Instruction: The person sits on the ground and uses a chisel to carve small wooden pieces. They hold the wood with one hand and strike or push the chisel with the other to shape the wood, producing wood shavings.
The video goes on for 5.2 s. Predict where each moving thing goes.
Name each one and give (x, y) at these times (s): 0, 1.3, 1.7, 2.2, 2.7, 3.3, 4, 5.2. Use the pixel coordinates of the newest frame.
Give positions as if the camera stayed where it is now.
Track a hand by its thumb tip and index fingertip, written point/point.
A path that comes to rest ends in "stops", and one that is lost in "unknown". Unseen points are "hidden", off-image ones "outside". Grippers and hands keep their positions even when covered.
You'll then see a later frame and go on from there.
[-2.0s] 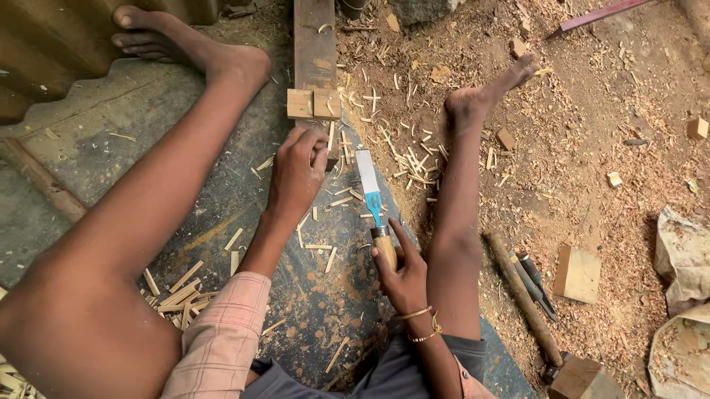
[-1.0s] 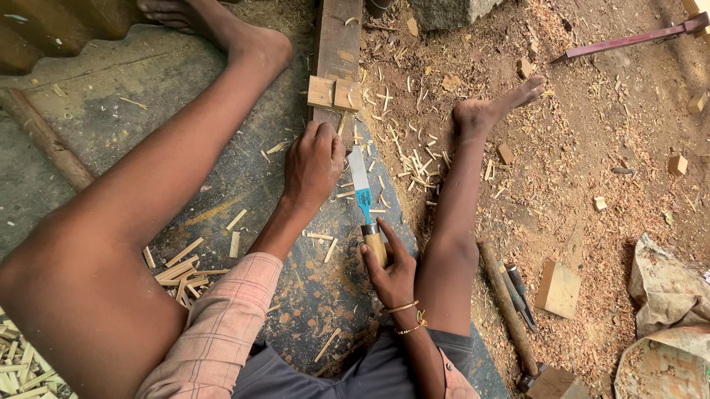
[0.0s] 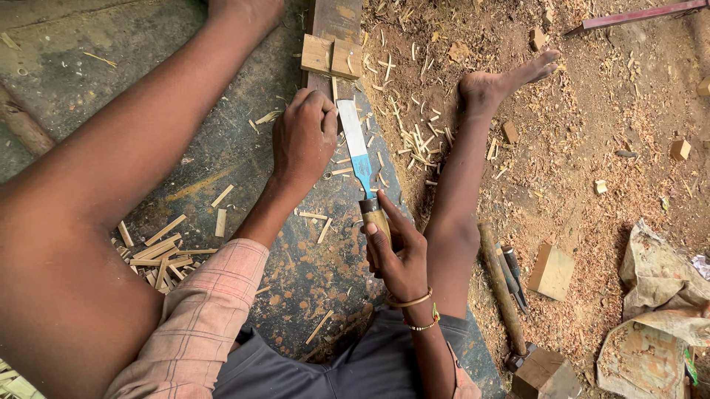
blue chisel with wooden handle: (365, 181) (351, 149) (366, 159) (373, 178) (368, 175) (368, 175) (356, 169) (362, 181)
thin wooden stick: (335, 92) (323, 80) (331, 95) (331, 92) (329, 89) (325, 90) hidden (319, 93)
left hand: (332, 109)/(325, 111) (324, 112)/(315, 108) (325, 114)/(323, 101) (329, 110)/(327, 108) (327, 108)/(322, 106) (323, 109)/(320, 110) (322, 105)/(309, 102) (320, 107)/(306, 106)
right hand: (369, 225)/(379, 191) (358, 196)/(370, 167) (373, 207)/(384, 173) (380, 223)/(390, 192) (379, 221)/(386, 190) (380, 217)/(387, 188) (360, 210)/(373, 180) (373, 224)/(382, 192)

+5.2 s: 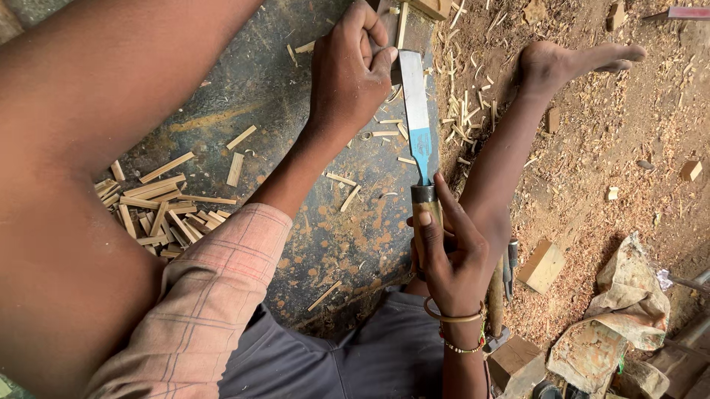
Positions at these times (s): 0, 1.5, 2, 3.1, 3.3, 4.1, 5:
blue chisel with wooden handle: (422, 157) (427, 156) (422, 150) (438, 116) (442, 144) (421, 162) (413, 151)
thin wooden stick: (402, 28) (405, 28) (403, 27) (409, 34) (429, 37) (408, 34) (408, 27)
left hand: (395, 47)/(381, 41) (391, 50)/(381, 48) (395, 49)/(383, 47) (395, 57)/(396, 47) (417, 62)/(428, 51) (396, 55)/(393, 52) (391, 52)/(389, 53)
right hand: (423, 213)/(440, 176) (444, 210)/(459, 174) (424, 198)/(440, 165) (426, 180)/(444, 141) (436, 203)/(449, 166) (417, 217)/(431, 181) (407, 206)/(425, 173)

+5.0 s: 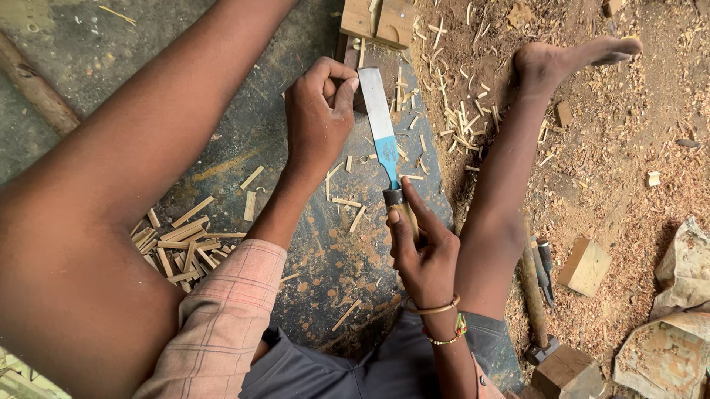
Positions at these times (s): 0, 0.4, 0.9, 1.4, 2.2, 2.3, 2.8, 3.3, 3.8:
blue chisel with wooden handle: (389, 163) (384, 143) (383, 161) (378, 143) (394, 144) (409, 140) (404, 196) (405, 202) (403, 208)
thin wooden stick: (362, 57) (359, 54) (357, 56) (359, 52) (370, 60) (366, 60) (389, 67) (514, 223) (476, 216)
left hand: (353, 80)/(351, 82) (354, 79)/(352, 80) (351, 80)/(348, 81) (351, 78)/(348, 80) (362, 80)/(361, 78) (357, 80)/(356, 78) (376, 83)/(373, 82) (507, 215)/(500, 199) (464, 211)/(466, 204)
right hand: (392, 213)/(406, 180) (388, 198)/(403, 163) (388, 213)/(403, 179) (380, 193)/(394, 160) (388, 199)/(404, 157) (400, 206)/(418, 165) (401, 240)/(419, 212) (401, 243)/(416, 213) (399, 249)/(405, 217)

